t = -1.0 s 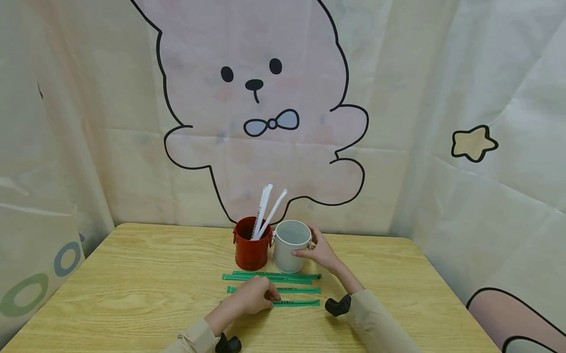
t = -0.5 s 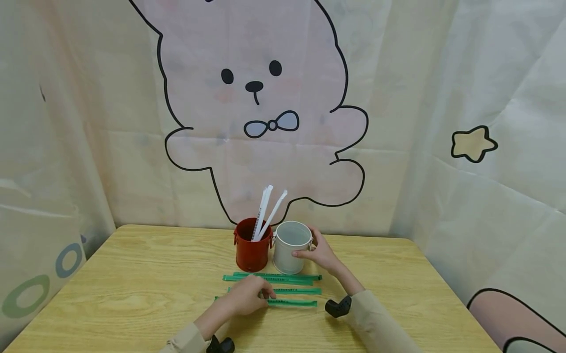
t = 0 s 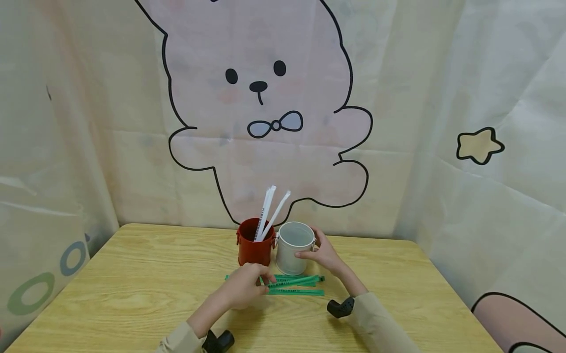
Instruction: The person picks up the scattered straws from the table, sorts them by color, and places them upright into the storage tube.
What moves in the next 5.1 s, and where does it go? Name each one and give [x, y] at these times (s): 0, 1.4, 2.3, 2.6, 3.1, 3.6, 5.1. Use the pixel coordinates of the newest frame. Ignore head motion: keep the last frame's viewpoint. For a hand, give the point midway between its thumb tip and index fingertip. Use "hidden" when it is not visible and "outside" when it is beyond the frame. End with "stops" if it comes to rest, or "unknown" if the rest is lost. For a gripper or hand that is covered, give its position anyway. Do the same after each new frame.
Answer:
green wrapped straw: [269, 287] [286, 216] [287, 209] [295, 220] [302, 232] [310, 231] [310, 231]
left hand: [276, 289] [289, 217] [290, 207] [299, 220] [304, 231] [300, 237] [284, 296]

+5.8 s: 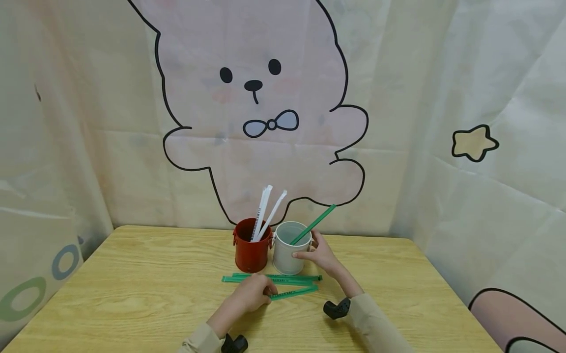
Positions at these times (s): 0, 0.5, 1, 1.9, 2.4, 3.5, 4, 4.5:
green wrapped straw: [272, 297] [269, 296] [268, 283] [281, 246] [289, 226] [291, 217] [296, 226] [301, 236]
left hand: [277, 302] [273, 301] [271, 288] [284, 250] [291, 230] [295, 216] [300, 226] [302, 231]

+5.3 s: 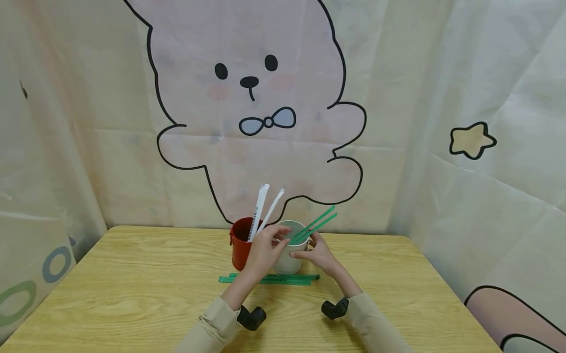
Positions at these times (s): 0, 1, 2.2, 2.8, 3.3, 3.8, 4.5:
green wrapped straw: [265, 281] [265, 281] [265, 286] [263, 290] [262, 284] [267, 264] [277, 230]
left hand: [295, 237] [281, 265] [277, 286] [274, 293] [272, 286] [271, 266] [281, 232]

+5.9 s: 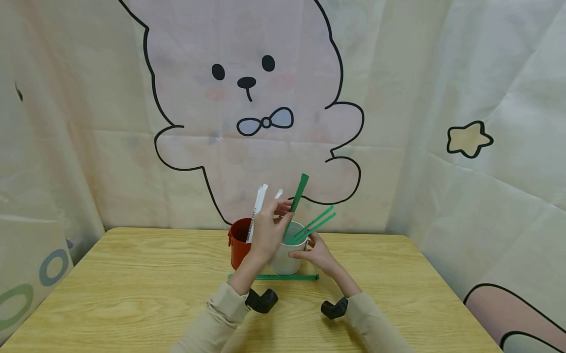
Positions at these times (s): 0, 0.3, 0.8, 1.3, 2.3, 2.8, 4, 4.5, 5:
green wrapped straw: [290, 215] [293, 220] [297, 228] [302, 233] [306, 231] stops
green wrapped straw: [273, 277] [273, 277] [273, 277] [273, 277] [273, 277] [273, 277] [271, 287] [267, 291] [262, 287]
left hand: [297, 209] [299, 216] [302, 227] [301, 230] [288, 252] [282, 270] [277, 288] [274, 293] [267, 292]

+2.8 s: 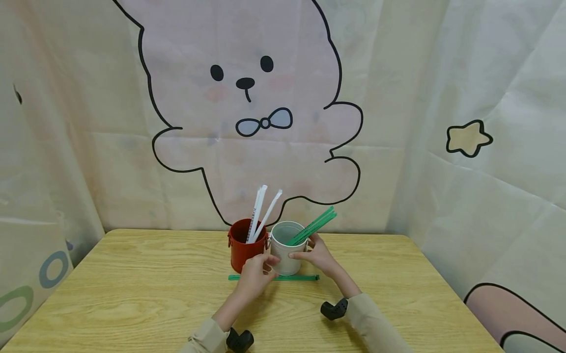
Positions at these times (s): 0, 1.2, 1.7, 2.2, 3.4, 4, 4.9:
green wrapped straw: [274, 277] [271, 288] [267, 291] [262, 287] [283, 229] [291, 206] [295, 226]
left hand: [282, 270] [277, 289] [274, 294] [267, 292] [286, 232] [294, 210] [299, 227]

